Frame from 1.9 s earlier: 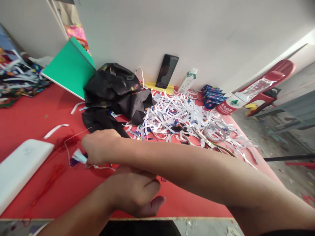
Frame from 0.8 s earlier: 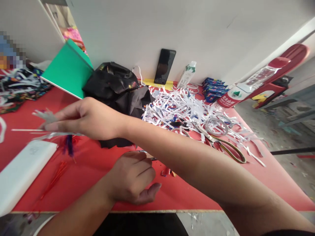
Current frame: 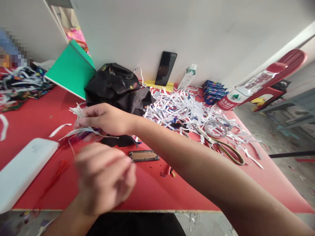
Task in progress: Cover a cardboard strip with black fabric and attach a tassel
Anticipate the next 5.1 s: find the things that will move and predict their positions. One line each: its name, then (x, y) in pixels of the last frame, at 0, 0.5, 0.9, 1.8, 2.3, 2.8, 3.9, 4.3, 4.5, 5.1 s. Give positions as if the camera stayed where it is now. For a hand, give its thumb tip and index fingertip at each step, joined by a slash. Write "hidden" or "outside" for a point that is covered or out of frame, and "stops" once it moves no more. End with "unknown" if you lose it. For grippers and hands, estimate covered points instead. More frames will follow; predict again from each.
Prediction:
white tassel: (79, 113) (105, 117) (141, 112) (179, 125) hidden hidden hidden hidden hidden hidden
purple tassel: (86, 136) (110, 137) (98, 140) (73, 146) stops
right hand: (73, 121)/(78, 128) (94, 126)/(102, 133) (140, 107)/(138, 114) (190, 122)/(182, 119) (169, 158)/(157, 135) (162, 153)/(157, 153) (164, 153)/(158, 154) (163, 159)/(160, 158) (162, 158)/(160, 158) (166, 159)/(164, 161)

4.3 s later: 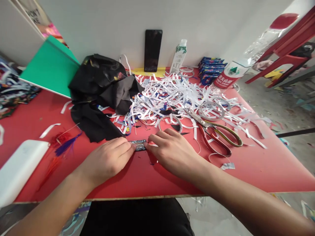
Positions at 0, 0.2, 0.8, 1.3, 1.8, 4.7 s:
black-edged cardboard strip: (139, 146) (138, 146) (137, 145) (134, 143) (135, 142) (87, 153)
black fabric piece: (94, 123) (94, 123) (94, 123) (94, 123) (94, 123) (133, 164)
left hand: (132, 151)/(135, 149) (130, 151)/(132, 150) (118, 154)/(130, 148) (125, 149)/(128, 145) (141, 143)/(140, 139) (53, 165)/(76, 152)
right hand: (151, 149)/(149, 149) (150, 148)/(149, 149) (154, 149)/(153, 151) (139, 153)/(137, 136) (145, 141)/(133, 134) (122, 214)/(135, 186)

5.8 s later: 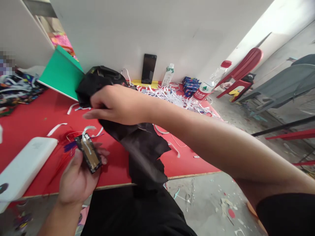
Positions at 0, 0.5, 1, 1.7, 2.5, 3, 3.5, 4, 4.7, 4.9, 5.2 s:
white tassel: (89, 129) (89, 136) (88, 135) (90, 135) (121, 154) (124, 158) (124, 165) (115, 121) (125, 120) (132, 117) (140, 121)
black-edged cardboard strip: (89, 153) (78, 153) (80, 154) (90, 154) (115, 169) (118, 174) (117, 175) (99, 132) (123, 135) (127, 141) (124, 149)
black fabric piece: (138, 146) (133, 150) (132, 153) (124, 150) (126, 146) (129, 146) (129, 147) (135, 152) (141, 152) (142, 154) (144, 154)
left hand: (80, 150)/(93, 143) (66, 148)/(91, 145) (66, 148)/(92, 146) (82, 151)/(98, 145) (115, 180)/(117, 164) (113, 186)/(117, 168) (114, 187)/(114, 169) (92, 126)/(105, 118) (109, 124)/(124, 123) (119, 132)/(131, 133) (116, 142)/(129, 139)
right hand: (85, 113)/(106, 118) (92, 121)/(88, 112) (125, 140)/(118, 135) (114, 133)/(113, 125) (116, 122)/(115, 124) (121, 131)/(110, 121) (119, 117)/(120, 119) (125, 123)/(126, 117) (135, 132)/(123, 134) (134, 127)/(123, 126) (137, 125)/(123, 127)

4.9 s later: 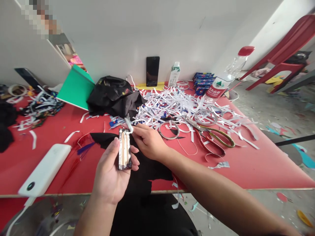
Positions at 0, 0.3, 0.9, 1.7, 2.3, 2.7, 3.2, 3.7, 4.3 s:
white tassel: (129, 125) (138, 128) (137, 125) (144, 131) (145, 128) (142, 130) (139, 122) (140, 124) (145, 123)
black-edged cardboard strip: (125, 149) (122, 157) (127, 165) (126, 139) (129, 143) (128, 144) (125, 144) (125, 143) (129, 143)
left hand: (117, 140)/(128, 141) (116, 149)/(127, 147) (123, 153)/(134, 156) (133, 139)/(127, 130) (134, 143)/(128, 135) (132, 143)/(127, 134) (128, 142)/(123, 133) (128, 142)/(122, 132) (131, 141)/(128, 133)
right hand: (134, 134)/(123, 133) (136, 132)/(122, 135) (130, 127)/(126, 137) (130, 133)/(135, 136) (135, 130)/(131, 132) (132, 127)/(130, 132) (130, 133)/(128, 126) (128, 133)/(131, 131) (131, 126)/(131, 132)

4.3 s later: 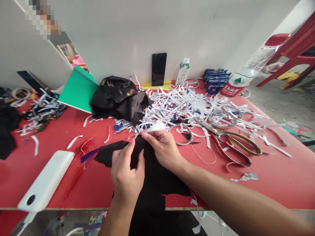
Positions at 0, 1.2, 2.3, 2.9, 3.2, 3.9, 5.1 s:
white tassel: (156, 128) (145, 131) (150, 128) (157, 128) (157, 129) (155, 117) (160, 114)
black-edged cardboard strip: (137, 151) (121, 150) (130, 154) (131, 158) (130, 155) (145, 150) (146, 140)
black fabric piece: (153, 176) (147, 173) (149, 177) (150, 180) (150, 180) (156, 180) (154, 181)
left hand: (140, 149)/(136, 140) (126, 149)/(124, 139) (134, 150)/(128, 141) (137, 155)/(125, 143) (131, 154)/(129, 142) (140, 151)/(136, 148) (145, 155)/(144, 149)
right hand: (140, 132)/(139, 138) (136, 141)/(137, 139) (137, 141)/(138, 137) (136, 147)/(141, 143) (138, 146)/(141, 142) (145, 135)/(144, 114) (148, 125)/(151, 111)

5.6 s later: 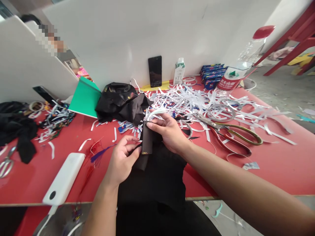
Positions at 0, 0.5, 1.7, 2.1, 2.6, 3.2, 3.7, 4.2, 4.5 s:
white tassel: (157, 113) (157, 112) (175, 8) (162, 64) (124, 115) (166, 129) (125, 135) (125, 147) (126, 145)
black-edged cardboard strip: (147, 138) (146, 139) (209, 78) (178, 90) (157, 107) (162, 110) (149, 107) (153, 108) (146, 111)
black fabric piece: (155, 174) (153, 173) (202, 131) (190, 144) (176, 145) (174, 140) (167, 130) (165, 128) (169, 133)
left hand: (143, 145)/(137, 142) (134, 141)/(139, 145) (182, 106)/(177, 91) (193, 96)/(185, 92) (154, 111)/(151, 103) (156, 100)/(161, 101) (152, 112)/(148, 104) (152, 114)/(150, 105) (146, 116)/(145, 108)
right hand: (147, 124)/(149, 112) (147, 124)/(147, 113) (195, 55)/(151, 33) (186, 72)/(169, 47) (179, 126)/(177, 108) (157, 136)/(170, 107) (184, 118)/(171, 108) (159, 140)/(169, 118) (189, 126)/(173, 113)

